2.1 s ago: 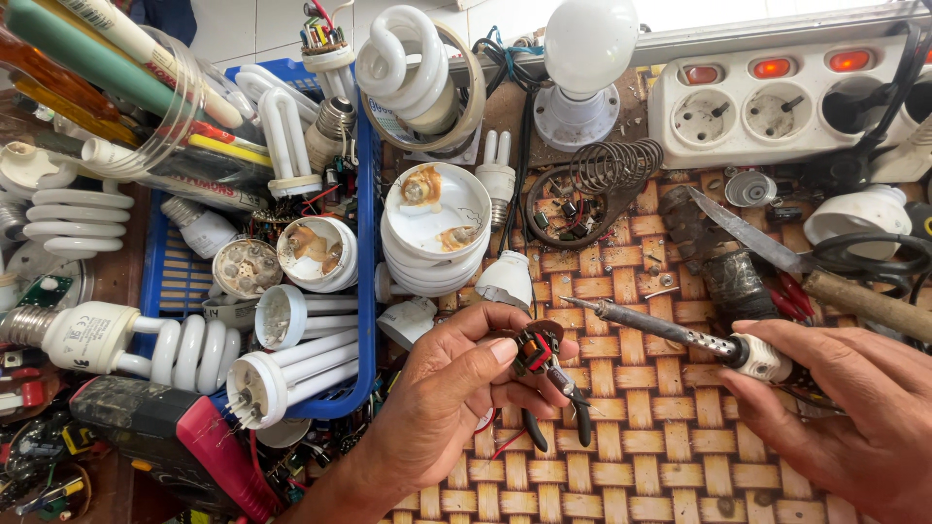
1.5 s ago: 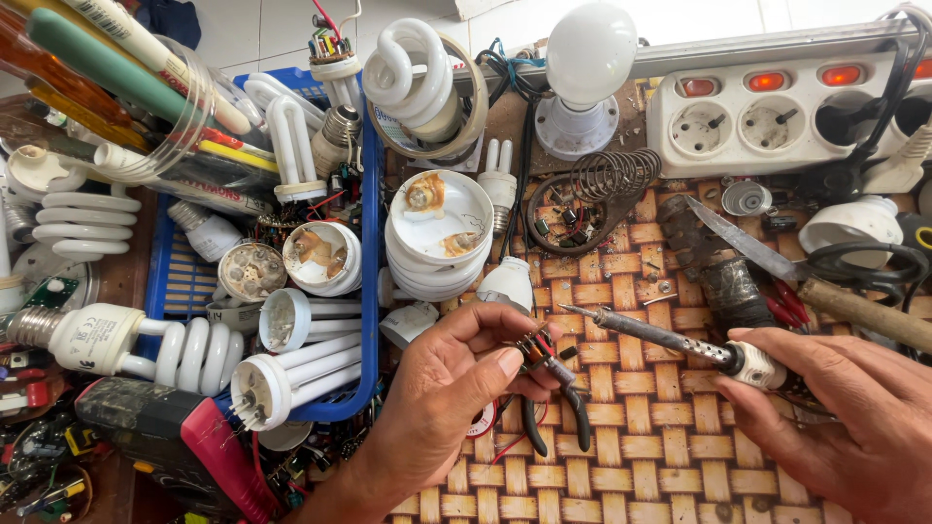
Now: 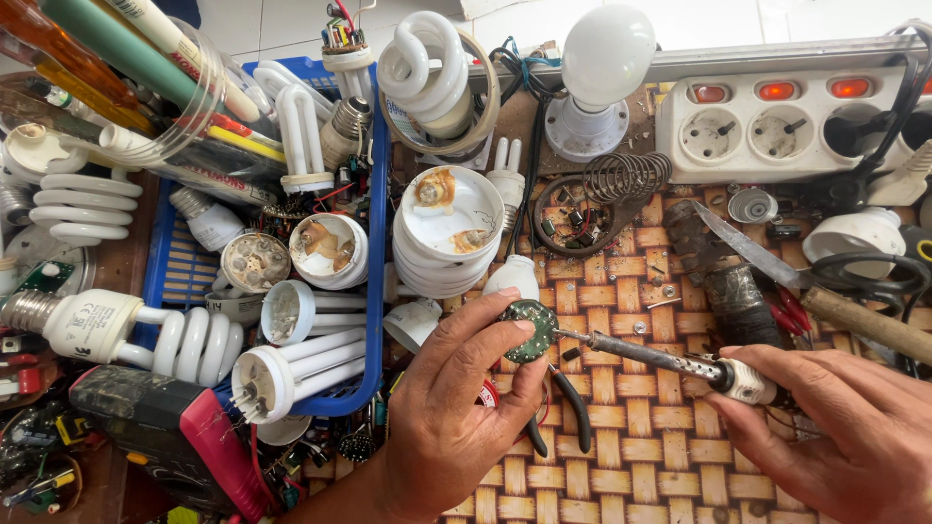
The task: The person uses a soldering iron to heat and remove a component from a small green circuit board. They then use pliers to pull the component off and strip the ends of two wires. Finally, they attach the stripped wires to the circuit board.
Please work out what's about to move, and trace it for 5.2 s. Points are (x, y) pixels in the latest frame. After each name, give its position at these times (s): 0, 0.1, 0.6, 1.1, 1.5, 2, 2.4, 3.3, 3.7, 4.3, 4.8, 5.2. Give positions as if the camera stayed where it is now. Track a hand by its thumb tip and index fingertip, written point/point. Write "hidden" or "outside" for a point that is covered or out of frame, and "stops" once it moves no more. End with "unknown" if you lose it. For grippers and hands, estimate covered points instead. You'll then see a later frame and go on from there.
round green circuit board: (529, 329) (529, 330) (530, 329) (528, 329) (530, 328) (534, 317) (536, 319) (528, 331) (566, 338) (667, 374) (600, 349) (597, 348)
soldering iron: (722, 376) (721, 375) (720, 374) (718, 374) (716, 374) (715, 376) (715, 377) (716, 345) (661, 324) stops
left hand: (537, 354)/(524, 331) (538, 353)/(524, 329) (541, 353)/(528, 333) (538, 349)/(527, 333) (538, 350)/(531, 334) (549, 355)/(544, 332) (548, 350)/(542, 334) (549, 352)/(529, 340) (586, 362)/(566, 342) (675, 405)/(676, 375) (614, 369)/(602, 312) (610, 367)/(603, 316)
right hand: (716, 396)/(738, 353) (717, 395)/(736, 353) (714, 392)/(737, 353) (714, 394)/(738, 352) (713, 399)/(733, 353) (715, 412)/(741, 350) (714, 404)/(749, 357) (717, 366)/(754, 331) (669, 356)/(711, 337) outside (749, 272)/(771, 249) (800, 294)/(807, 292)

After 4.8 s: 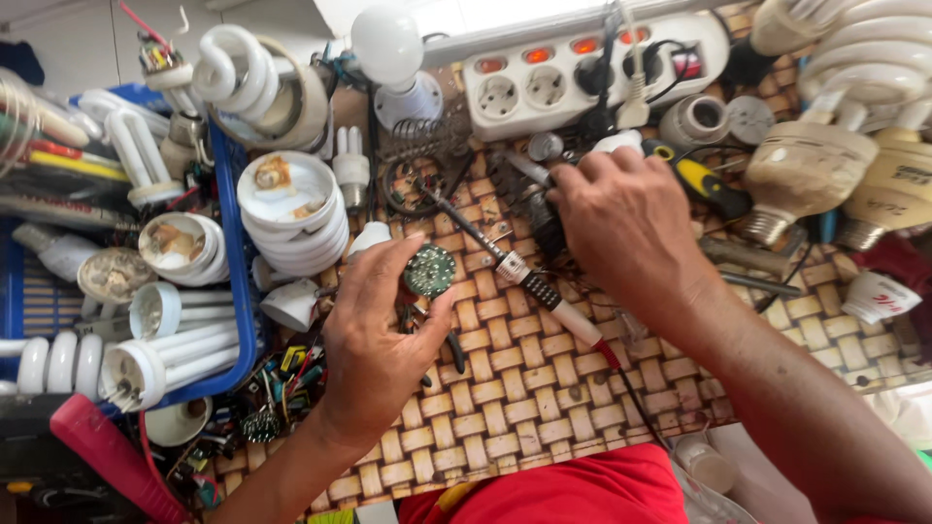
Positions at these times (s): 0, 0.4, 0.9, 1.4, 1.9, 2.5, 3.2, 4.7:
round green circuit board: (428, 271) (431, 273) (519, 299) (505, 292) (487, 281) (441, 248) (416, 258) (383, 245)
clear plastic utility knife with yellow slider: (615, 266) (615, 266) (615, 266) (615, 266) (598, 169) (567, 118) (477, 243) (509, 262)
left hand: (447, 286)/(418, 238) (449, 288)/(424, 244) (528, 321)/(521, 271) (518, 311)/(506, 265) (506, 308)/(489, 257) (464, 268)/(435, 205) (431, 280)/(409, 227) (410, 259)/(374, 214)
right hand: (549, 193)/(565, 173) (574, 198)/(580, 196) (588, 263)/(623, 239) (598, 248)/(629, 231) (616, 231)/(593, 205) (566, 133)/(543, 108) (513, 246)/(472, 228) (530, 266)/(519, 243)

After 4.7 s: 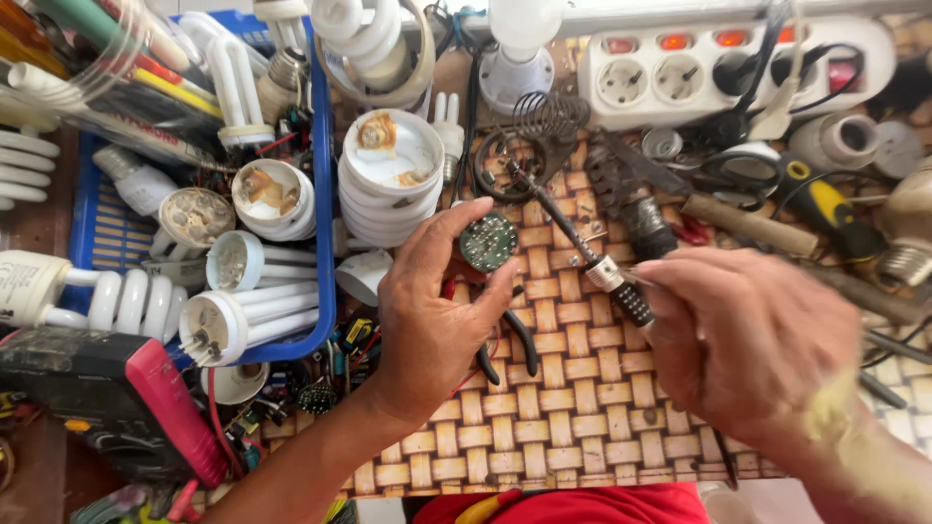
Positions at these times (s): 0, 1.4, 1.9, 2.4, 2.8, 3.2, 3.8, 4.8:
round green circuit board: (488, 242) (507, 216) (512, 234) (509, 242) stops
left hand: (511, 260)/(486, 207) (524, 235)/(509, 179) (528, 249)/(512, 196) (529, 252)/(510, 203) (527, 254)/(512, 206) stops
right hand: (661, 291)/(649, 264) (575, 225)/(557, 198) (572, 247)/(549, 217) (565, 266)/(544, 235) (568, 266)/(544, 240) (567, 267)/(543, 238) (567, 266)/(543, 242) (570, 269)/(544, 246)

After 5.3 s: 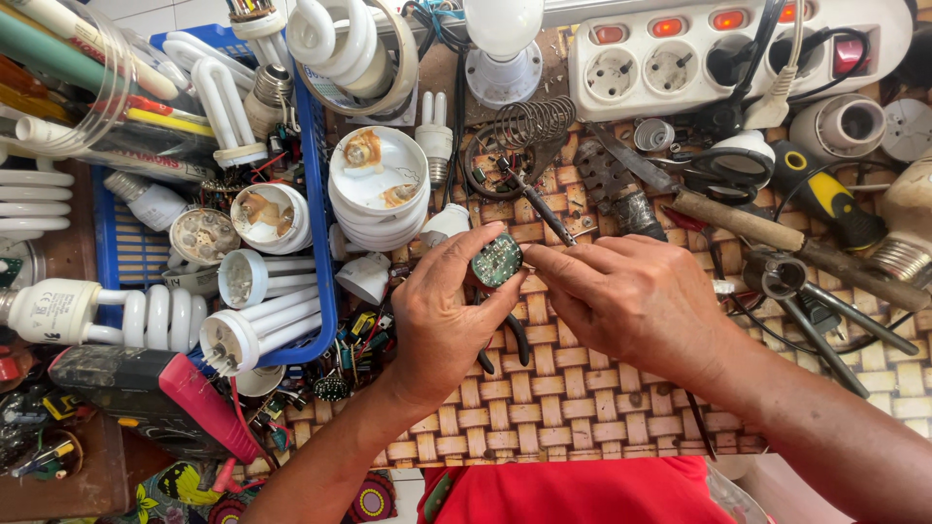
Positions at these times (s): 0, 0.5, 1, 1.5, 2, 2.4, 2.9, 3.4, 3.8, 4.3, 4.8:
left hand: (516, 267)/(496, 227) (519, 267)/(495, 229) (524, 274)/(491, 244) (521, 275)/(488, 244) (524, 279)/(490, 245) (529, 280)/(484, 251) (523, 281)/(484, 253) (519, 276)/(480, 250) (517, 275)/(482, 244) stops

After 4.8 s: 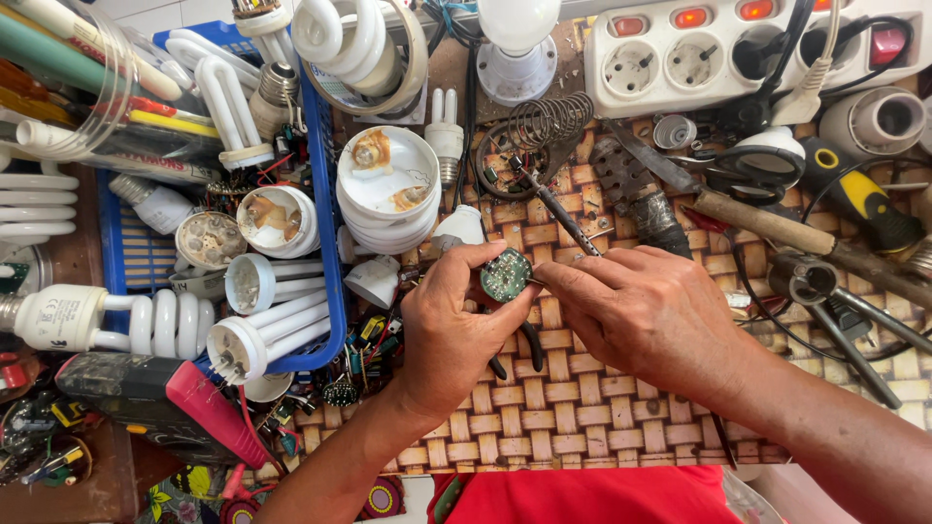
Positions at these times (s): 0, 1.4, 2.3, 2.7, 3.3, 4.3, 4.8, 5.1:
round green circuit board: (505, 275) (473, 270) (485, 303) (469, 274) hidden hidden hidden hidden
clear plastic utility knife with yellow slider: (540, 281) (803, 242) (727, 239) stops
tiny black electronic component: hidden (517, 291) hidden hidden (497, 270) (441, 314) (380, 370) (331, 413)
left hand: (529, 284)/(499, 248) (490, 290)/(486, 239) (488, 326)/(509, 282) (471, 285)/(470, 271) (506, 287)/(499, 262) (435, 332)/(435, 329) (370, 387)/(370, 372) (319, 428)/(318, 413)
right hand: (561, 290)/(540, 270) (619, 224)/(602, 204) (555, 268)/(555, 263) (567, 256)/(567, 245) (509, 273)/(505, 254) (461, 308)/(458, 305) (398, 382)/(394, 371) (367, 424)/(364, 409)

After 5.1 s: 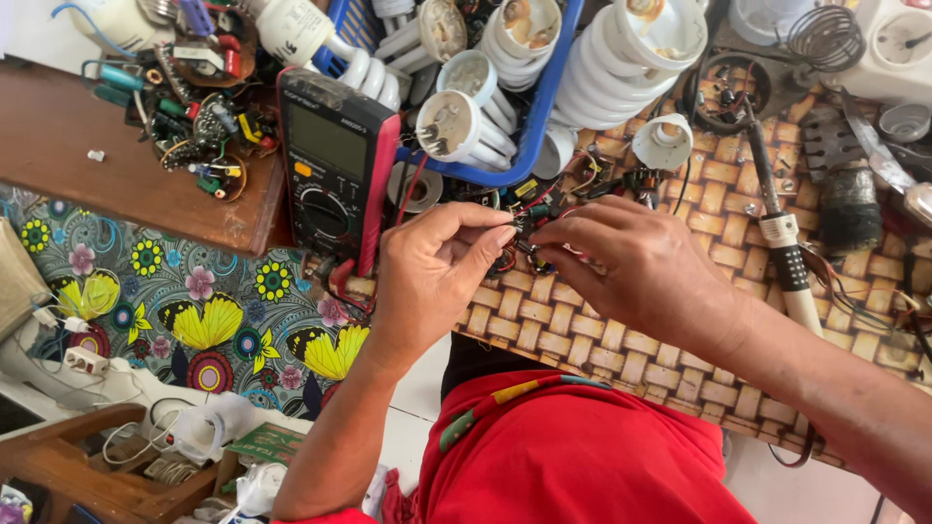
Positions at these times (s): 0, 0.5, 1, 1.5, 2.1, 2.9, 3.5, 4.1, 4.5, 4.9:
small circuit board with capacitor and yellow-green transformer: hidden (496, 266) (519, 272) (647, 255) (816, 194) (815, 188) (791, 209) (763, 193) (781, 186) (777, 191)
tiny black electronic component: (520, 224) (477, 238) (504, 248) (597, 226) hidden hidden hidden hidden hidden hidden
left hand: (509, 231)/(508, 220) (469, 248)/(470, 243) (491, 255)/(489, 249) (592, 234)/(591, 227) (698, 227)/(712, 237) (743, 224)/(739, 218) (778, 240)/(790, 192) (749, 219)/(749, 191) (770, 198)/(775, 169) (772, 220)/(772, 167)
right hand: (539, 253)/(538, 242) (487, 265)/(493, 252) (528, 262)/(517, 246) (667, 237)/(655, 222) (851, 185)/(852, 165) (838, 185)/(846, 162) (821, 192)/(807, 174) (783, 226)/(797, 188) (807, 206)/(798, 184) (808, 208)/(798, 184)

